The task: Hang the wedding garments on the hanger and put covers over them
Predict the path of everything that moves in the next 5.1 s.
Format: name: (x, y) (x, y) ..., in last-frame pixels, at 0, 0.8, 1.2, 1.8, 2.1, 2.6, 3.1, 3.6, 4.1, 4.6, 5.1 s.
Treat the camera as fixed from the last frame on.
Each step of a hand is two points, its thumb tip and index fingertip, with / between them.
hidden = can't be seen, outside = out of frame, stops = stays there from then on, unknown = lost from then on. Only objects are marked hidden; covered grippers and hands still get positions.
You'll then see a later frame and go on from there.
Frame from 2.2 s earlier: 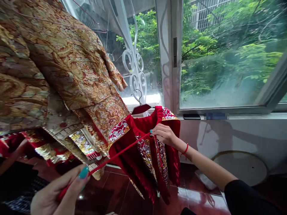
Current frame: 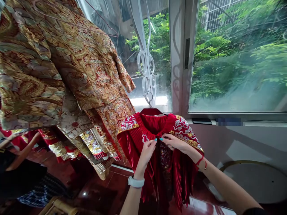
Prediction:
red pleated skirt with ties: (161, 155) (160, 149) (159, 150) (158, 150) (158, 151) (160, 150) (161, 150) (159, 151) (157, 149) (160, 148) (164, 145)
left hand: (159, 138)/(154, 146) (151, 142)/(153, 138) (158, 132)/(160, 126) (157, 132)/(159, 133) (150, 135)/(151, 137) (161, 143)/(160, 143) (163, 144)/(161, 146) (151, 141)/(148, 145) (149, 142)/(147, 143) (158, 123)/(162, 115) (165, 112)/(170, 110)
right hand: (160, 138)/(163, 141) (174, 139)/(170, 139) (157, 132)/(157, 136) (159, 132)/(157, 135) (169, 126)/(167, 131) (166, 129)/(165, 131) (170, 134)/(175, 138) (172, 128)/(176, 133) (176, 127)/(179, 134) (182, 121)/(180, 114) (185, 110)/(181, 110)

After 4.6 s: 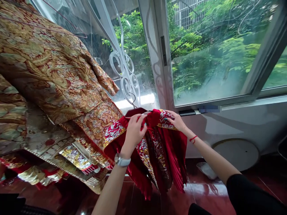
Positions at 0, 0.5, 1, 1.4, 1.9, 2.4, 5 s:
left hand: (144, 125)/(147, 116) (150, 113)/(155, 110) (150, 112)/(155, 107) (152, 114)/(155, 111) (139, 120)/(142, 116) (112, 152)/(111, 141) unknown
right hand: (167, 118)/(165, 111) (169, 107)/(166, 108) (166, 108)/(162, 109) (169, 111)/(167, 108) (152, 116)/(148, 111) (149, 111)/(141, 106) unknown

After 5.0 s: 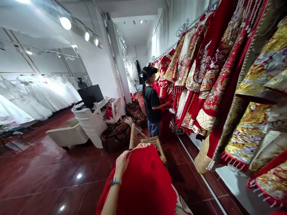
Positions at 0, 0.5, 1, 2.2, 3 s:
red and gold embroidered jacket: (141, 185) outside outside (250, 209) outside

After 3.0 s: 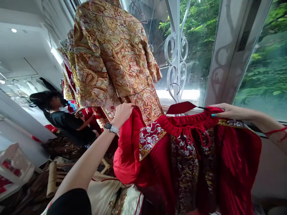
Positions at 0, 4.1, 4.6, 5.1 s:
red pleated skirt with ties: (197, 164) (199, 155) (195, 136) (195, 136)
red and gold embroidered jacket: (130, 152) (149, 147) (155, 143) (153, 142)
left hand: (130, 106)/(128, 107) (156, 117)/(152, 117) unknown
right hand: (211, 114)/(204, 113) (224, 116)/(221, 118) (246, 109)/(239, 109) (228, 91)/(222, 92)

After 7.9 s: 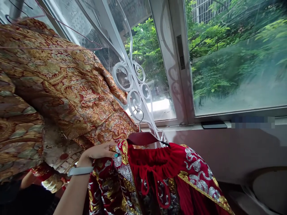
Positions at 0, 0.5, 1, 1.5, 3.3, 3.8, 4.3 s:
red pleated skirt with ties: (173, 182) (173, 182) (187, 192) (188, 192) (179, 175) outside outside
red and gold embroidered jacket: (112, 185) (119, 190) (129, 176) (136, 171) (144, 156) (151, 163) (158, 171)
left hand: (118, 155)/(121, 153) (121, 155)/(124, 151) (128, 156)/(130, 149) (133, 151)/(135, 142) unknown

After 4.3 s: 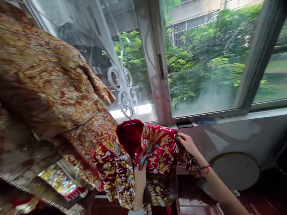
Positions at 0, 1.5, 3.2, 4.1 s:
red and gold embroidered jacket: (141, 164) (142, 168) (139, 170) (143, 165)
left hand: (146, 161)/(148, 163) (149, 178)/(149, 174) unknown
right hand: (178, 137)/(175, 138) (149, 126)/(155, 131) (146, 164)/(138, 153) (167, 170)/(167, 168)

